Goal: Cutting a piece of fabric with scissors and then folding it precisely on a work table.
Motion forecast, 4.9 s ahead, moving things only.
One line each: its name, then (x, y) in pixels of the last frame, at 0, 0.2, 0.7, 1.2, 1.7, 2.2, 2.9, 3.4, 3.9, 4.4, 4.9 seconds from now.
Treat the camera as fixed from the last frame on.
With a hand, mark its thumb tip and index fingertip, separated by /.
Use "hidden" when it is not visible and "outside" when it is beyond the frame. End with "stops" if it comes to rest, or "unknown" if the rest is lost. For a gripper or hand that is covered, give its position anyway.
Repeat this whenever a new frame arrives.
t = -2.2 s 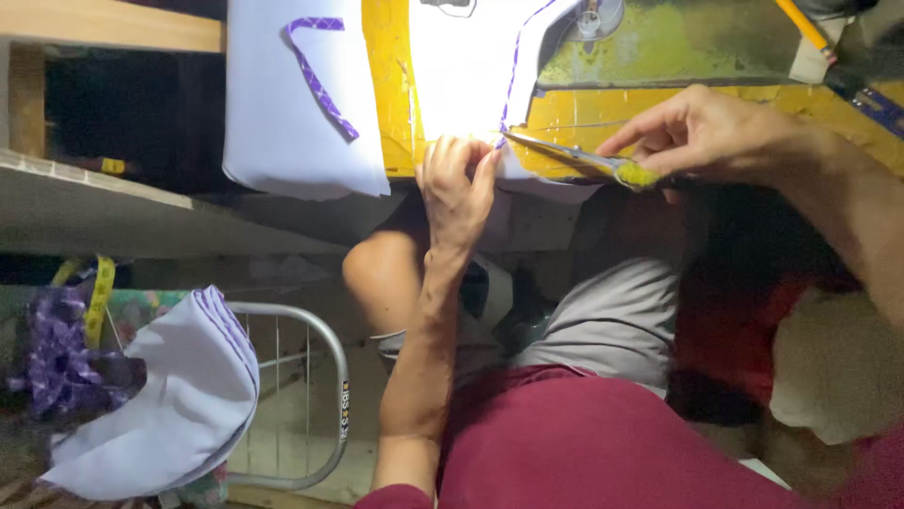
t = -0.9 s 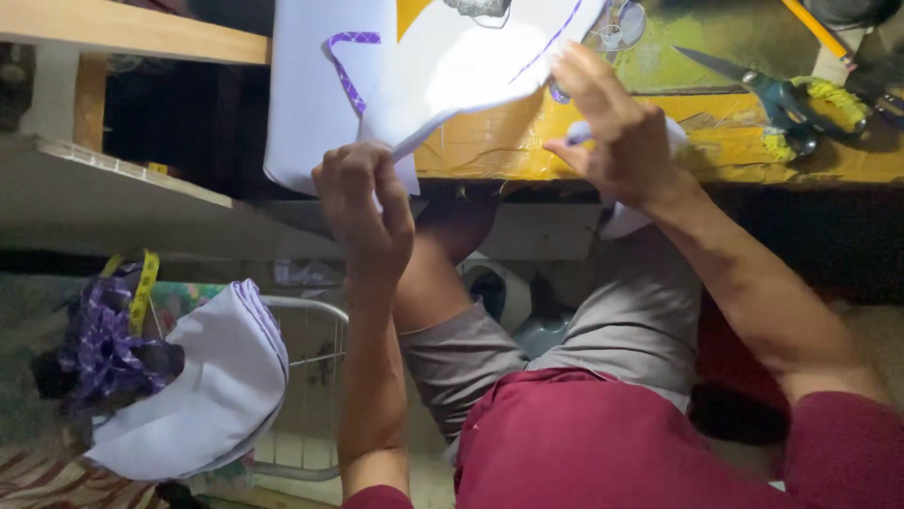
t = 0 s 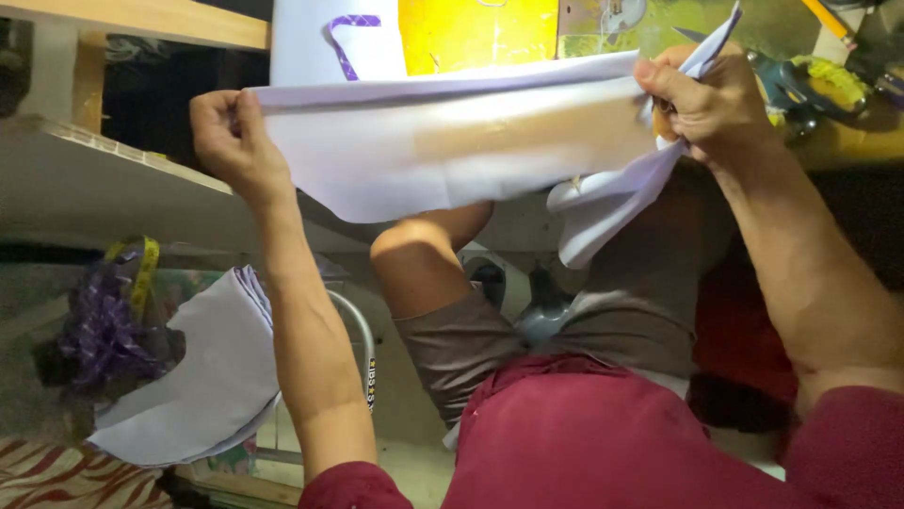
scissors with yellow-wrapped handles: (777, 76) (777, 76) (777, 76) (776, 67) (788, 111) (703, 161) (692, 159) (700, 195) (682, 210) (689, 230) (674, 201)
white fabric piece with purple trim: (452, 141) (471, 130) (485, 125) (470, 135) (470, 125) (477, 131) (481, 133) (504, 137) (508, 137) (532, 133) (564, 167)
white fabric piece with purple trim: (621, 195) (632, 201) (722, 195) (737, 210) (740, 217) (706, 240) (699, 246) (700, 252) (693, 255) (691, 249) (699, 257)
small purple trim scrap: hidden hidden (640, 72) (643, 70) (646, 68) (658, 82) (637, 61) (623, 46) stops
left hand: (242, 92)/(244, 108) (286, 84)/(285, 95) (417, 97)/(421, 93) (606, 77)/(599, 63) (631, 58)/(615, 73) (640, 71)/(621, 88) (635, 80)/(620, 71) (387, 66)/(364, 87) (385, 84)/(363, 81) (407, 86)/(411, 72) (569, 103)/(544, 95)
right hand: (635, 63)/(643, 103) (638, 66)/(664, 108) (790, 74)/(831, 83) (811, 112)/(816, 110) (788, 182)/(794, 156) (681, 211)/(702, 209) (689, 215)/(692, 196) (723, 249)/(711, 232) (692, 269)/(691, 245) (695, 287)/(688, 259) (675, 265)/(666, 245)

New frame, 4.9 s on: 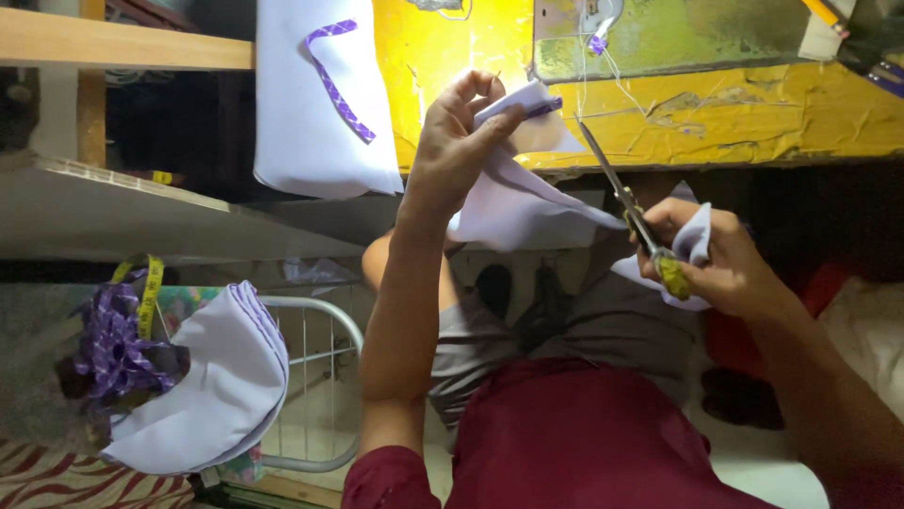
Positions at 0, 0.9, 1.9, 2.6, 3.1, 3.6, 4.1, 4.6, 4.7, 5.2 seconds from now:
scissors with yellow-wrapped handles: (631, 209) (617, 204) (782, 76) (766, 72) stops
white fabric piece with purple trim: (523, 177) (532, 186) (410, 113) outside stops
white fabric piece with purple trim: (671, 262) (661, 261) (765, 203) (665, 147) (574, 171) (556, 191) (548, 211) (534, 209) (529, 211) (472, 186)
left hand: (524, 112)/(501, 104) (561, 134)/(553, 126) (392, 21)/(393, 11) (575, 120)/(584, 77) (548, 115)/(552, 79) (527, 130)/(522, 97) (493, 144)/(481, 168) (463, 152)/(463, 145) (457, 155)/(456, 155) (483, 137)/(479, 125)
right hand: (646, 271)/(641, 249) (619, 253)/(627, 236) (768, 113)/(813, 87) (640, 54)/(637, 72) (595, 109)/(595, 98) (580, 192)/(579, 196) (567, 24)/(594, 30) (653, 1)/(657, 15) (681, 4)/outside (591, 75)/(598, 73)

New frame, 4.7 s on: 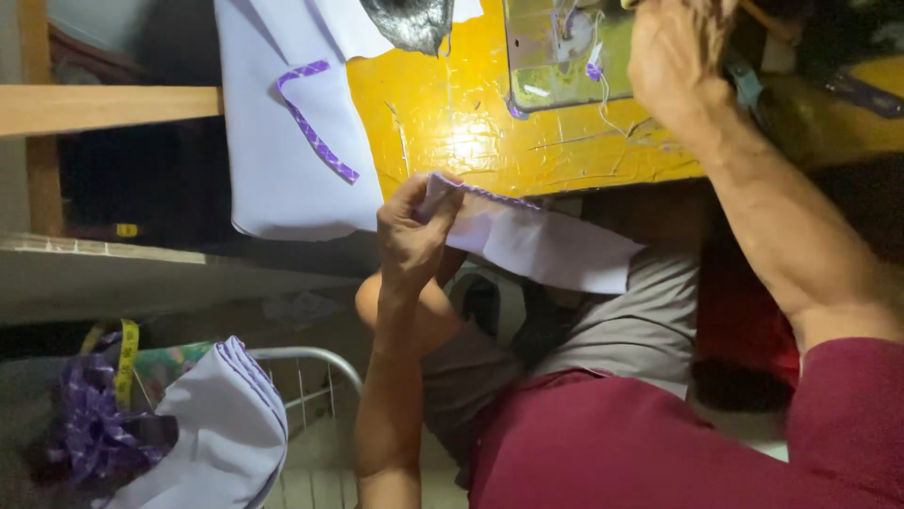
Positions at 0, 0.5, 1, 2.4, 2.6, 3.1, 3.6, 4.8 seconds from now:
white fabric piece with purple trim: (537, 240) (481, 223) (483, 219) (539, 180) (538, 175) (539, 165) (539, 159) (548, 163)
left hand: (459, 191)/(458, 190) (487, 173)/(482, 162) (371, 95)/(374, 107) (540, 96)/(537, 99) (537, 76)/(523, 90) (550, 48)/(550, 61) (562, 63)/(556, 56) (571, 66)/(581, 30)
right hand: (657, 26)/(654, 20) (587, 104)/(592, 100) (589, 231)/(618, 237) (553, 117)/(557, 124) (565, 121)/(566, 114) (593, 97)/(593, 92) (637, 98)/(625, 134) (571, 145)/(571, 98)

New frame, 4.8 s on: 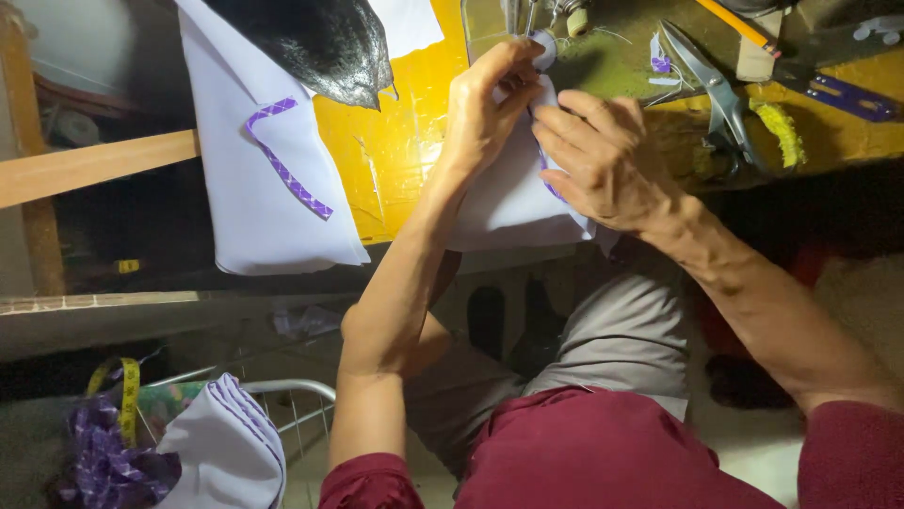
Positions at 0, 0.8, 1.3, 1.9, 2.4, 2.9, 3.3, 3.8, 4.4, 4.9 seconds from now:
white fabric piece with purple trim: (520, 191) (522, 173) (520, 179) (521, 175) (515, 176) (523, 172) (527, 172) stops
left hand: (537, 89)/(541, 54) (516, 143)/(530, 115) (514, 148)/(529, 112) (510, 148)/(532, 111) (513, 147)/(527, 110) (511, 153)/(530, 108) (510, 153)/(534, 102) stops
right hand: (542, 171)/(534, 127) (528, 157)/(555, 152) (540, 160)/(562, 154) (578, 127)/(573, 152) (525, 150)/(551, 163) (545, 145)/(532, 111) (550, 138)/(542, 105) (550, 136)/(544, 100) stops

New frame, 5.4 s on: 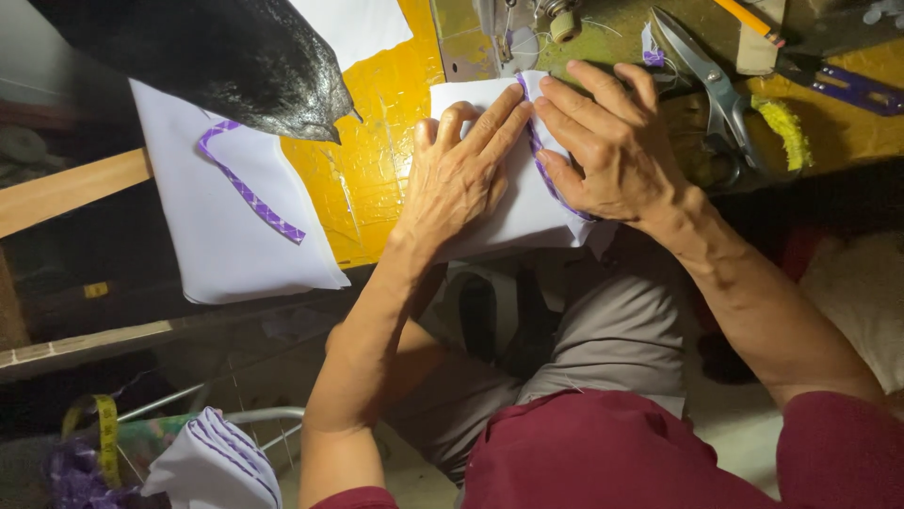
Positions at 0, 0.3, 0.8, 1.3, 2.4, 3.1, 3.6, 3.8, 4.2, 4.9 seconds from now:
white fabric piece with purple trim: (517, 178) (518, 183) (508, 179) (497, 176) (489, 170) (468, 173) (496, 184) (494, 182) (492, 171) (493, 173)
left hand: (491, 161)/(527, 102) (490, 162)/(527, 103) (481, 148)/(513, 92) (478, 129)/(508, 78) (460, 123)/(473, 61) (574, 222)/(550, 256) (489, 155)/(494, 119) (489, 161)/(502, 131) (489, 149)/(511, 123) (490, 153)/(514, 116)
right hand: (538, 149)/(537, 103) (540, 148)/(532, 104) (528, 137)/(521, 92) (523, 124)/(517, 78) (527, 141)/(549, 128) (539, 145)/(559, 164) (572, 155)/(579, 174) (568, 160)/(567, 196) (555, 178)/(566, 200) (566, 136)/(529, 123)

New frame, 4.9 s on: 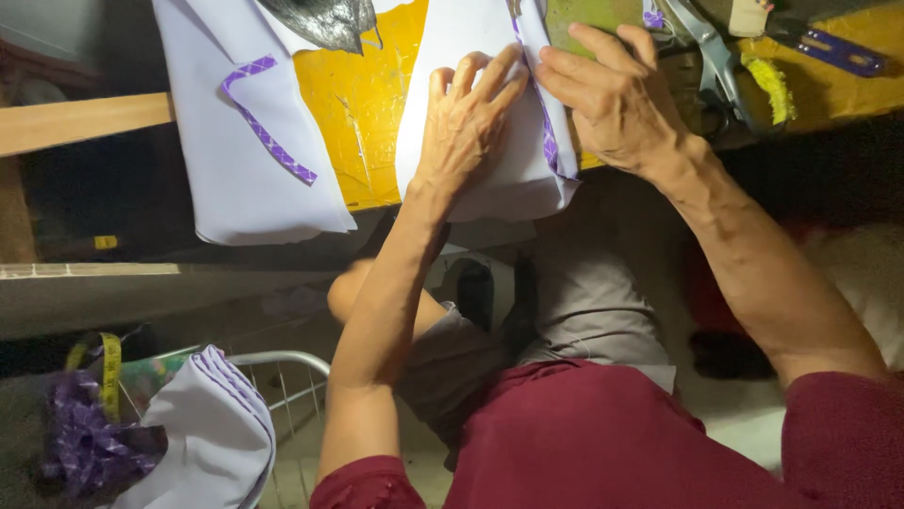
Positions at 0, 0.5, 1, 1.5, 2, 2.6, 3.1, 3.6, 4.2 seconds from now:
white fabric piece with purple trim: (501, 120) (492, 126) (487, 108) (489, 115) (476, 142) (474, 136) (494, 134) (488, 124) (490, 126)
left hand: (500, 104)/(525, 66) (494, 105)/(526, 64) (487, 75)/(520, 29) (475, 90)/(481, 66) (565, 226)/(545, 248) (563, 220)/(545, 211) (494, 89)/(517, 70) (489, 90)/(520, 65) (504, 93)/(523, 67)
right hand: (573, 83)/(539, 69) (566, 84)/(536, 75) (555, 50)/(530, 40) (530, 171)/(567, 142) (573, 196)/(583, 204) (557, 160)/(557, 138) (569, 157)/(577, 171) (550, 179)/(562, 183) (546, 118)/(538, 78)

